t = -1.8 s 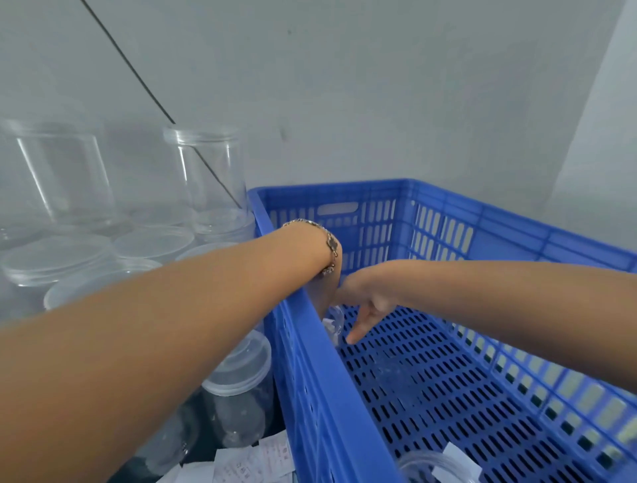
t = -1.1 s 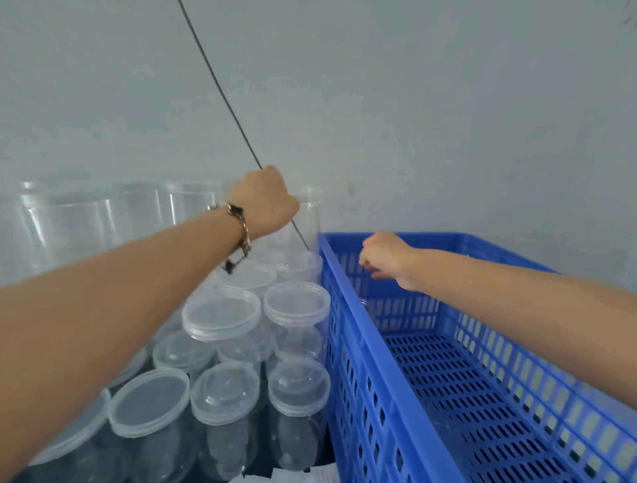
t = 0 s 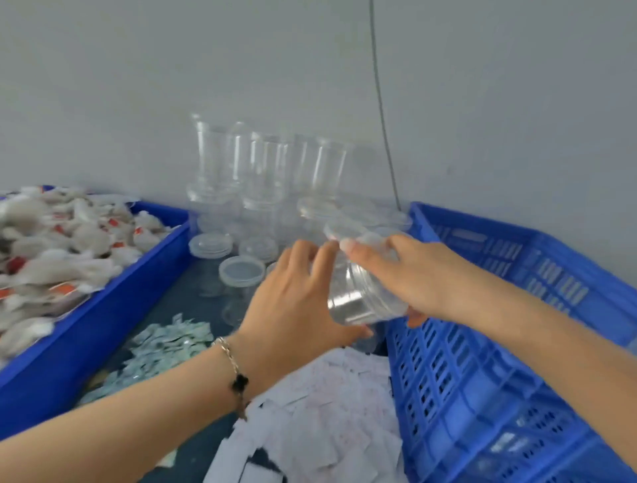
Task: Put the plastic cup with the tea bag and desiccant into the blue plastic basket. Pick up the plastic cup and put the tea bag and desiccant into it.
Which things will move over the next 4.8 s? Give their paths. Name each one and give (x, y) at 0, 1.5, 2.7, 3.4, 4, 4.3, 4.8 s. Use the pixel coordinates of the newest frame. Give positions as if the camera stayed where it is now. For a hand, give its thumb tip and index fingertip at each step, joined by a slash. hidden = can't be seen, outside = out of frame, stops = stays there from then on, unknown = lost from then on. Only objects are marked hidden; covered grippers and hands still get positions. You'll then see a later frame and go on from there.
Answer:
clear plastic cup: (353, 293) (186, 426) (197, 419) (75, 398) (58, 419) (49, 432) (45, 428)
translucent round lid: (378, 279) (179, 401) (260, 347) (248, 352) stops
left hand: (371, 335)/(336, 244) (231, 455)/(191, 375) (211, 468)/(182, 397) (103, 427)/(55, 374) (86, 440)/(34, 373) (79, 452)/(38, 378) (68, 451)/(41, 370)
right hand: (337, 237)/(365, 252) (162, 447)/(156, 375) (240, 362)/(290, 317) (24, 288)/(15, 281) outside outside outside

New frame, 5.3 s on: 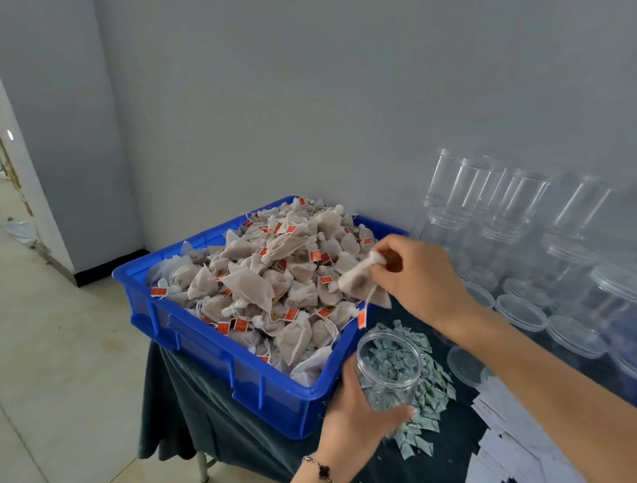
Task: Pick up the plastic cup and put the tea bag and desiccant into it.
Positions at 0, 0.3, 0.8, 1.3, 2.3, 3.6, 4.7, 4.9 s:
clear plastic cup: (387, 373) (402, 375) (390, 368) (396, 366) (385, 359) (407, 357) (395, 356) (402, 354)
white tea bag with orange tag: (359, 279) (400, 400) (385, 392) (388, 393) hidden hidden hidden hidden
white tea bag with orange tag: hidden (351, 265) (351, 265) (366, 278) (390, 379) hidden hidden hidden
white tea bag with orange tag: hidden hidden hidden hidden hidden (406, 330) (388, 358) hidden
white tea bag with orange tag: hidden hidden hidden hidden hidden hidden (394, 301) (400, 357)
left hand: (421, 412)/(367, 346) (439, 416)/(384, 355) (414, 403)/(368, 338) (420, 411)/(373, 344) (413, 389)/(362, 342) (440, 394)/(384, 343) (421, 384)/(367, 340) (433, 386)/(380, 344)
right hand: (372, 269)/(372, 263) (376, 310)/(374, 306) (344, 247)/(341, 233) (365, 262)/(358, 250) (352, 286)/(329, 268) (423, 319)/(413, 316) (408, 278)/(395, 269) (410, 320)/(400, 296)

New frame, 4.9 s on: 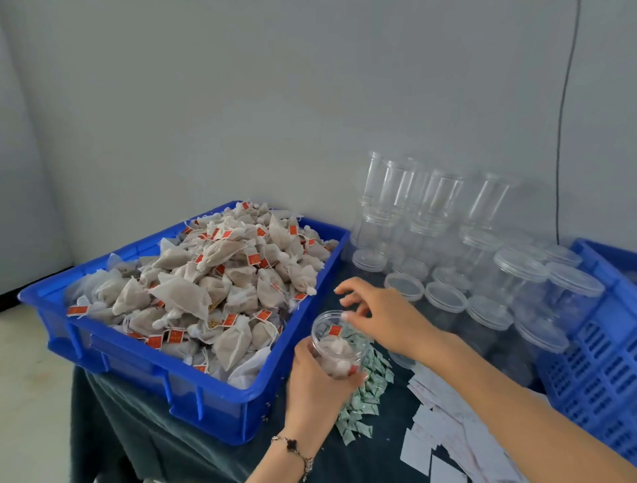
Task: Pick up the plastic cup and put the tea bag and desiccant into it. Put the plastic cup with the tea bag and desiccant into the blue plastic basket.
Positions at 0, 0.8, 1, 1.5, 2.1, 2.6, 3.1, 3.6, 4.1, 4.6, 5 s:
clear plastic cup: (338, 346) (360, 362) (389, 371) (412, 411) (411, 412) (411, 413) (410, 411) (607, 335) outside outside (624, 323)
white tea bag with orange tag: (336, 349) (357, 364) (385, 372) (412, 407) (411, 408) (410, 408) (492, 377) (621, 327) outside hidden hidden
white paper slip: hidden hidden (447, 429) (442, 435) (437, 440) (458, 386) (402, 407) hidden hidden hidden hidden
left hand: (366, 371)/(319, 339) (384, 392)/(339, 346) (414, 402)/(361, 349) (441, 461)/(396, 403) (441, 465)/(391, 401) (441, 460)/(390, 402) (440, 457)/(390, 400) (628, 376)/(591, 303) outside (630, 304)/(628, 287) (625, 307)/(628, 303)
right hand: (342, 312)/(332, 291) (391, 323)/(396, 323) (408, 351)/(415, 345) (431, 443)/(426, 430) (437, 447)/(430, 425) (470, 381)/(479, 381) (436, 382)/(436, 370) outside outside outside (619, 338)/(633, 338)

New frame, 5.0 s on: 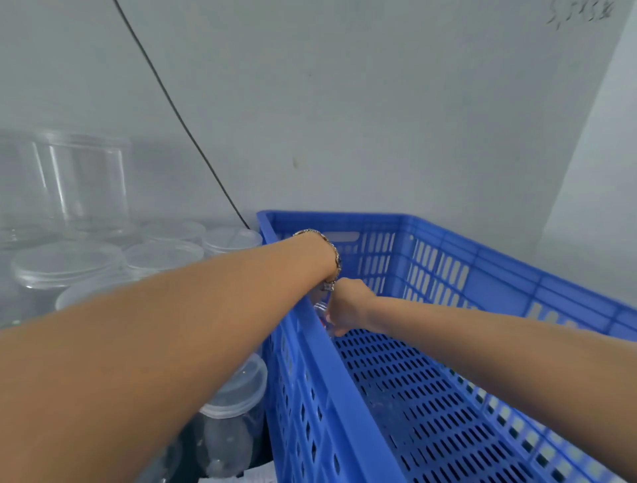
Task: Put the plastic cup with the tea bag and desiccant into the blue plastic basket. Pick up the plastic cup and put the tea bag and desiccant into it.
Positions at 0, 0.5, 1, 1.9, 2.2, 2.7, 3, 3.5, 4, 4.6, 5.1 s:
clear plastic cup: (132, 341) (132, 341) (132, 341) outside hidden hidden hidden hidden hidden hidden hidden
translucent round lid: (98, 289) (98, 289) (98, 289) outside hidden hidden hidden hidden hidden hidden hidden
left hand: (311, 294)/(307, 290) (339, 257)/(316, 258) (62, 223)/(42, 248) outside unknown
right hand: (331, 322)/(337, 322) (324, 312)/(316, 300) (184, 225)/(161, 221) unknown

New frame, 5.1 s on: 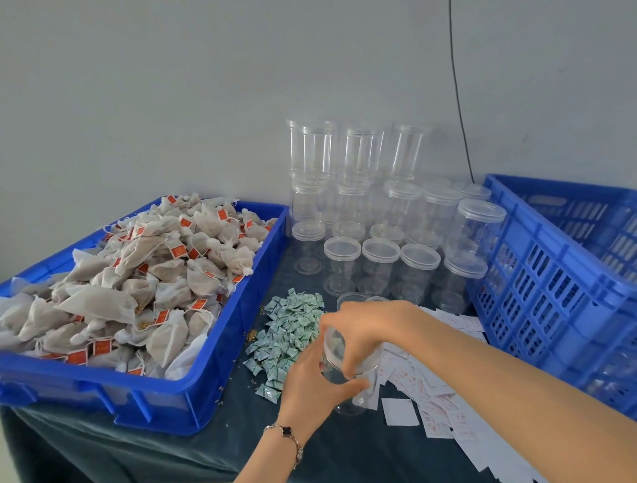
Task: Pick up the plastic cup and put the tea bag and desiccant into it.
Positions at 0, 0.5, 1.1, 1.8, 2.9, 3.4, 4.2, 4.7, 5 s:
clear plastic cup: (349, 378) (352, 366) (333, 332) (273, 323) (271, 304) (276, 304) (275, 313) (276, 312) (277, 305)
translucent round lid: (348, 346) (344, 299) (375, 308) (378, 302) stops
white tea bag with orange tag: hidden hidden hidden hidden (215, 250) (276, 305) (274, 311) hidden hidden
white tea bag with orange tag: hidden hidden hidden hidden hidden hidden (255, 238) (275, 315) (275, 314)
left hand: (372, 384)/(345, 344) (375, 383)/(348, 335) (360, 347)/(323, 309) (295, 324)/(254, 293) (290, 315)/(249, 288) (290, 297)/(254, 278) (297, 306)/(257, 289) (297, 312)/(247, 293) (298, 310)/(250, 290)
right hand: (345, 373)/(323, 333) (356, 308)/(319, 298) (370, 321)/(381, 284) (242, 266)/(242, 264) (213, 234)/(212, 234) (249, 250)/(253, 248) (263, 223)/(264, 227) (250, 230)/(245, 223) (226, 244)/(217, 225)

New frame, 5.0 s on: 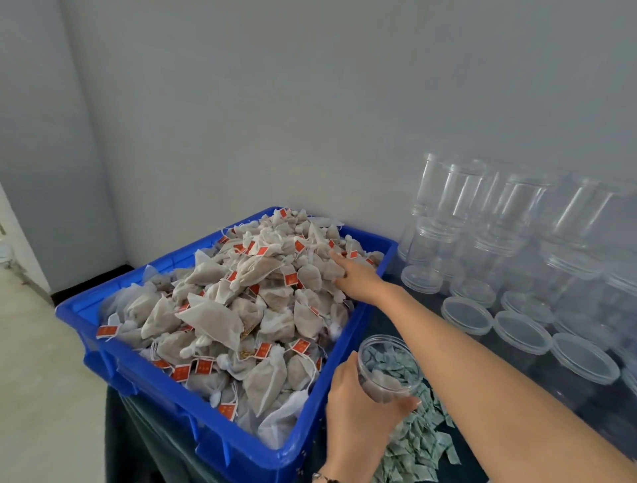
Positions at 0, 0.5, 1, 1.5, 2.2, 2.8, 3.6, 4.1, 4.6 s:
clear plastic cup: (388, 376) (389, 370) (386, 370) (398, 378) (419, 444) (456, 460) outside stops
white tea bag with orange tag: (332, 269) (377, 303) (384, 368) (396, 373) hidden hidden hidden hidden hidden
white tea bag with orange tag: hidden hidden (338, 311) (402, 298) (412, 414) (449, 419) (491, 477) (492, 480) (494, 482)
small green desiccant packet: hidden hidden hidden hidden hidden (454, 455) outside stops
left hand: (418, 396)/(356, 343) (418, 385)/(357, 338) (410, 384)/(344, 333) (430, 391)/(360, 339) (463, 474)/(412, 411) outside/(449, 419) outside/(463, 449) outside/(458, 457) outside/(462, 463)
right hand: (334, 278)/(327, 254) (389, 337)/(365, 299) (332, 295)/(324, 289) (393, 272)/(399, 273) (448, 442)/(439, 440) (472, 404)/(463, 385) (524, 439)/(523, 459) outside outside

